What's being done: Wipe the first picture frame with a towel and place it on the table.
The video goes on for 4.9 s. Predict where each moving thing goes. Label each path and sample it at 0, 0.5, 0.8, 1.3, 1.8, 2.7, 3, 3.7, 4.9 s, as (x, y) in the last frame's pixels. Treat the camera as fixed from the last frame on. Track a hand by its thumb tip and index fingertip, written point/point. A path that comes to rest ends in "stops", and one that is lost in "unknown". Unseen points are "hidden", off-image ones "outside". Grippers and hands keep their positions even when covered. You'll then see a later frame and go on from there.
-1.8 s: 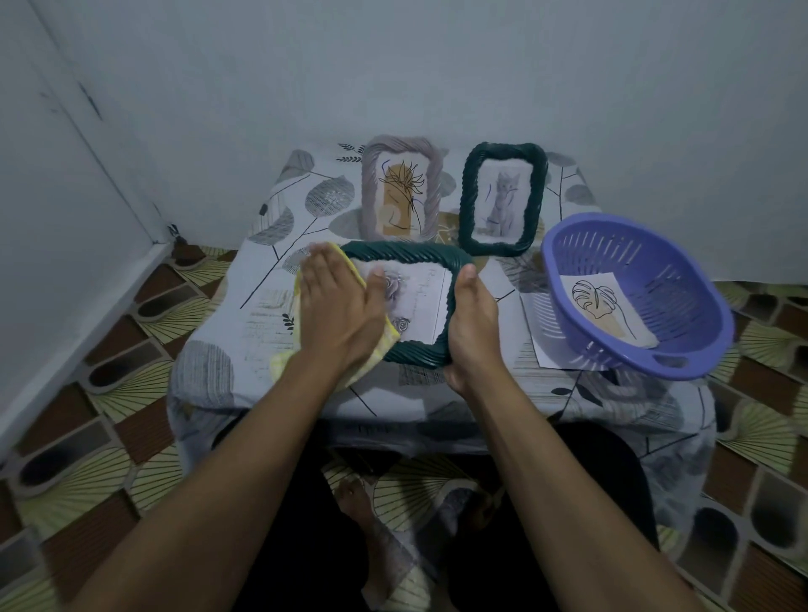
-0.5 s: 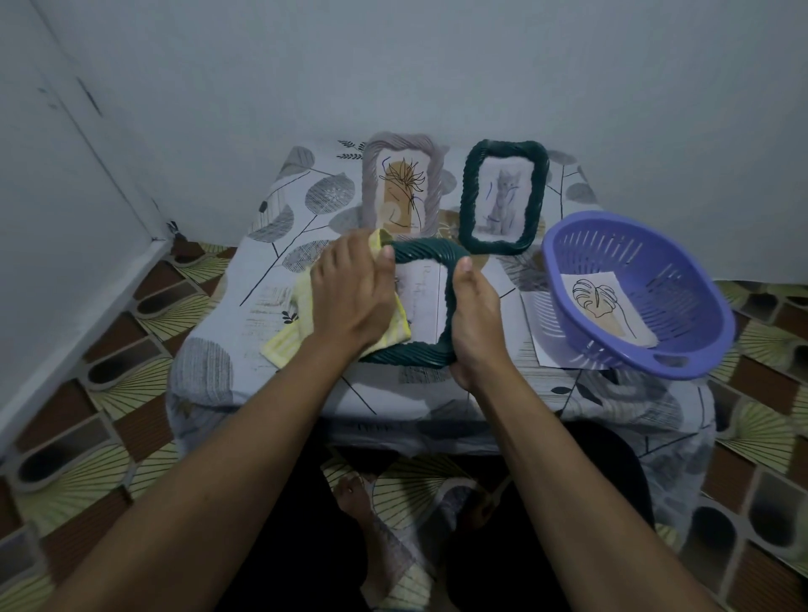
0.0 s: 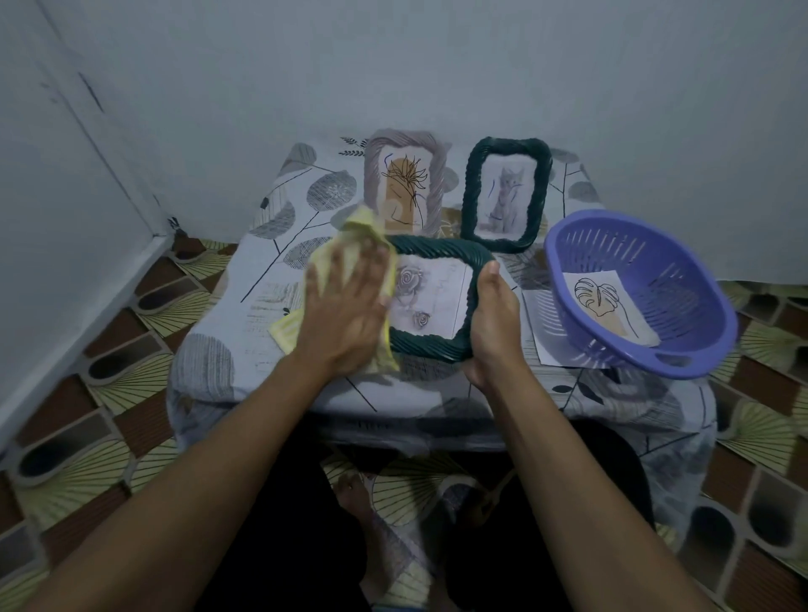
green picture frame with rose sketch: (414, 298) (451, 260) (420, 271) (392, 247) (404, 279) (426, 269) (432, 255) (426, 254) (445, 295)
yellow checked towel: (331, 278) (365, 299) (319, 300) (364, 315) (342, 359) (344, 286) (359, 299) (351, 298) (362, 318)
left hand: (384, 292)/(379, 247) (436, 339)/(450, 288) (381, 286)/(384, 247) (352, 257)/(336, 239) (351, 248)/(354, 227) (416, 264)/(406, 224) (433, 329)/(436, 276) (426, 325)/(424, 270) (365, 329)/(375, 297)
right hand: (487, 265)/(452, 267) (483, 261)/(464, 256) (492, 259)/(467, 251) (451, 275)/(433, 256) (455, 249)/(416, 251) (429, 265)/(393, 257) (462, 268)/(435, 265) (465, 256)/(435, 253) (494, 279)/(472, 272)

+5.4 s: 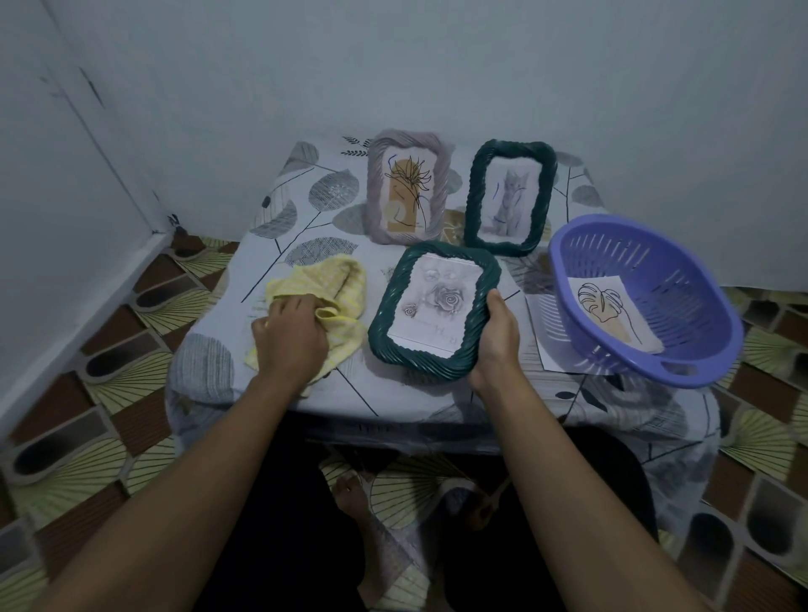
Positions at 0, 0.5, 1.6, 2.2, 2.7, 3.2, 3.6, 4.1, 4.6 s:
green picture frame with rose sketch: (436, 309) (415, 312) (429, 293) (419, 305) (420, 301) (423, 283) (435, 279) (437, 272) (392, 272)
yellow checked towel: (323, 307) (299, 301) (282, 301) stops
left hand: (313, 324)/(320, 312) (290, 309)/(285, 295) (406, 296)/(404, 301) (393, 289)/(367, 267) (429, 320)/(393, 285) (419, 287)/(393, 268) (412, 269)/(408, 271) (383, 283)/(396, 274) (352, 274)/(355, 301)
right hand: (485, 294)/(462, 290) (463, 292)/(437, 292) (478, 286)/(471, 281) (449, 318)/(463, 287) (442, 323)/(451, 298) (443, 308)/(456, 278) (455, 279)/(426, 290) (430, 287)/(407, 285) (429, 262)/(420, 254)

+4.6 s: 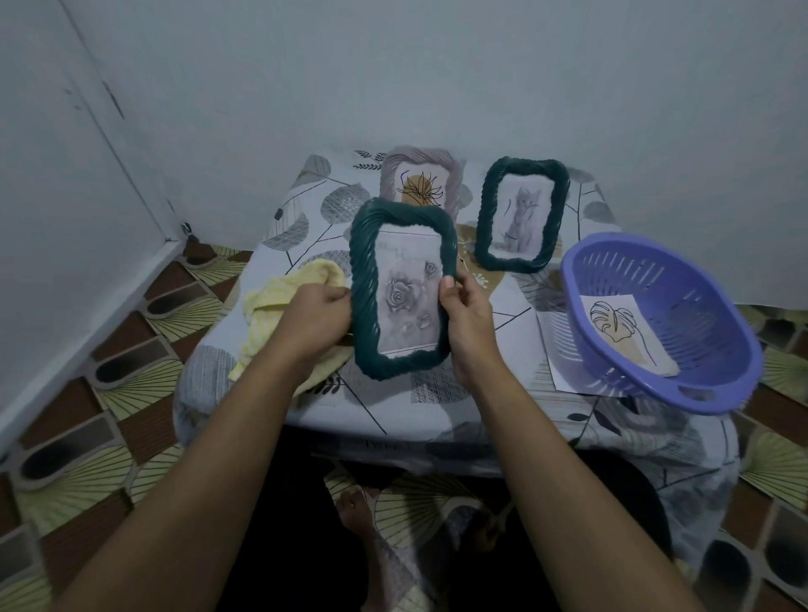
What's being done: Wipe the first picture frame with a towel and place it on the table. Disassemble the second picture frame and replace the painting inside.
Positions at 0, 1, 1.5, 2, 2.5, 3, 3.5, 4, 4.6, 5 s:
green picture frame with rose sketch: (404, 289) (339, 203) (325, 200) (327, 198) (327, 199) (326, 192) stops
mauve picture frame: (420, 183) (420, 183) (420, 183) (420, 183) (420, 183) (420, 183) (419, 197) (419, 201) (445, 216) (472, 262)
left hand: (364, 291)/(366, 317) (294, 173)/(328, 178) (276, 170)/(311, 182) (273, 169)/(313, 188) (266, 168)/(298, 192) (300, 179)/(286, 168) (400, 230)/(373, 191) (402, 233)/(381, 219) (405, 252)/(398, 230) (424, 288)/(419, 262)
right hand: (441, 279)/(432, 271) (359, 231)/(379, 184) (343, 227)/(368, 194) (336, 230)/(354, 197) (335, 227)/(349, 199) (349, 227)/(366, 203) (424, 237)/(437, 216) (420, 247)/(446, 224) (455, 268)/(481, 248) (487, 320)/(489, 311)

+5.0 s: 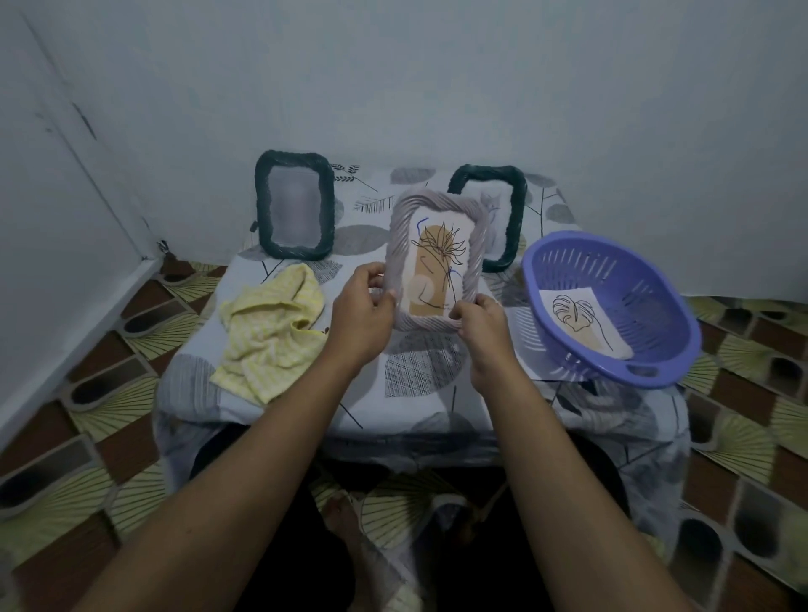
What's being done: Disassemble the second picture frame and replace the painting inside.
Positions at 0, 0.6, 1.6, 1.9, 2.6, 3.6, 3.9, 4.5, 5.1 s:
mauve picture frame: (436, 261) (426, 263) (406, 296) (412, 298) (416, 325) (416, 342) (414, 345) stops
brown cardboard frame backing with stand: hidden hidden (403, 299) (408, 297) (414, 326) (413, 341) stops
left hand: (391, 287)/(386, 264) (396, 305)/(402, 278) (358, 256)/(360, 297) (366, 270)/(376, 288) (405, 322)/(369, 312) (406, 339)/(367, 334) (383, 309)/(367, 310) (391, 296)/(383, 301) (395, 299)/(382, 295)
right hand: (452, 314)/(453, 307) (438, 256)/(441, 247) (454, 279)/(443, 294) (465, 262)/(468, 274) (429, 329)/(454, 306) (426, 334)/(441, 296) (427, 334)/(427, 309) stops

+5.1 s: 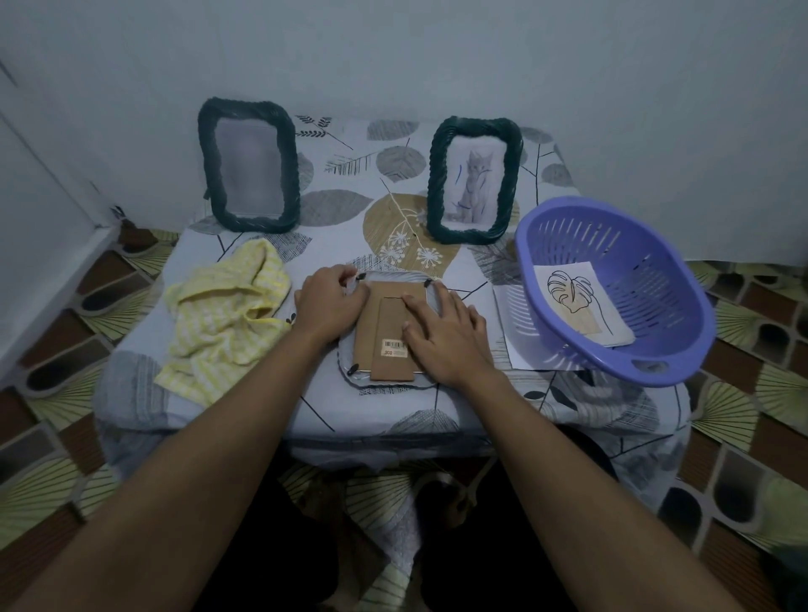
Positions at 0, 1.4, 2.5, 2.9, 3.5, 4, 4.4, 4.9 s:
mauve picture frame: (390, 329) (398, 329) (399, 327) (409, 318) stops
brown cardboard frame backing with stand: (390, 329) (394, 328) (398, 327) (408, 318) stops
left hand: (370, 281)/(357, 274) (386, 325)/(339, 280) (395, 322)/(348, 280) (374, 312)/(376, 292) (399, 376)/(377, 353) (398, 371)/(387, 365) (389, 316)/(359, 282) (398, 322)/(361, 284)
right hand: (408, 321)/(406, 293) (427, 273)/(432, 277) (417, 320)/(419, 295) (427, 308)/(427, 287) (433, 310)/(434, 289) (433, 310)/(433, 289) (433, 310)/(432, 290) (435, 312)/(434, 283)

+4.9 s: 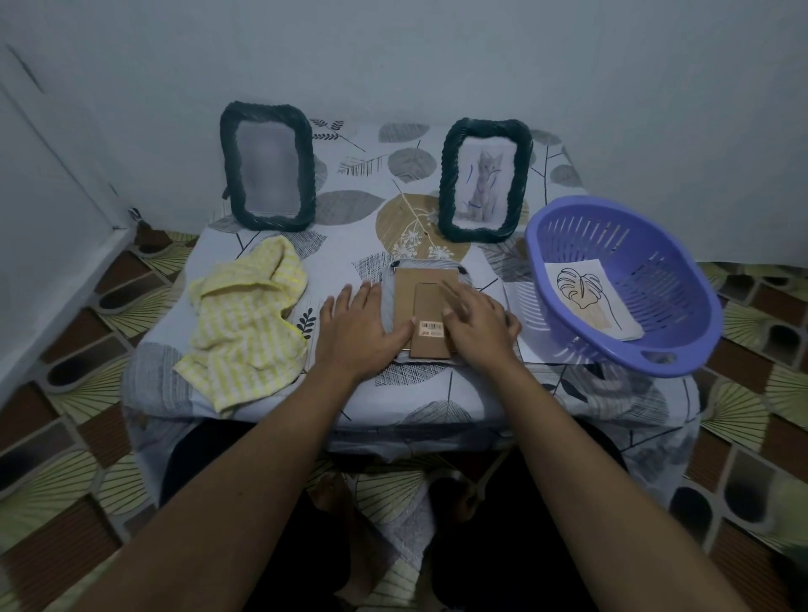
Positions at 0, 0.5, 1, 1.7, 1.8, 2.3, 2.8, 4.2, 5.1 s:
mauve picture frame: (425, 310) (429, 312) (429, 311) (429, 313) (429, 313) (445, 314) stops
brown cardboard frame backing with stand: (424, 312) (428, 312) (427, 311) (426, 313) (427, 313) (445, 314) (446, 313) (365, 302) (343, 300)
left hand: (412, 316)/(375, 280) (412, 316)/(374, 281) (413, 315)/(376, 281) (411, 317)/(380, 303) (410, 316)/(382, 307) (430, 316)/(408, 308) (420, 311)/(412, 309) (348, 307)/(335, 308) (404, 315)/(409, 308)
right hand: (447, 307)/(446, 279) (457, 344)/(478, 321) (474, 340)/(478, 333) (457, 340)/(462, 308) (458, 340)/(460, 310) (474, 335)/(481, 309) (475, 323)/(478, 310) (398, 310)/(396, 294) (441, 322)/(433, 304)

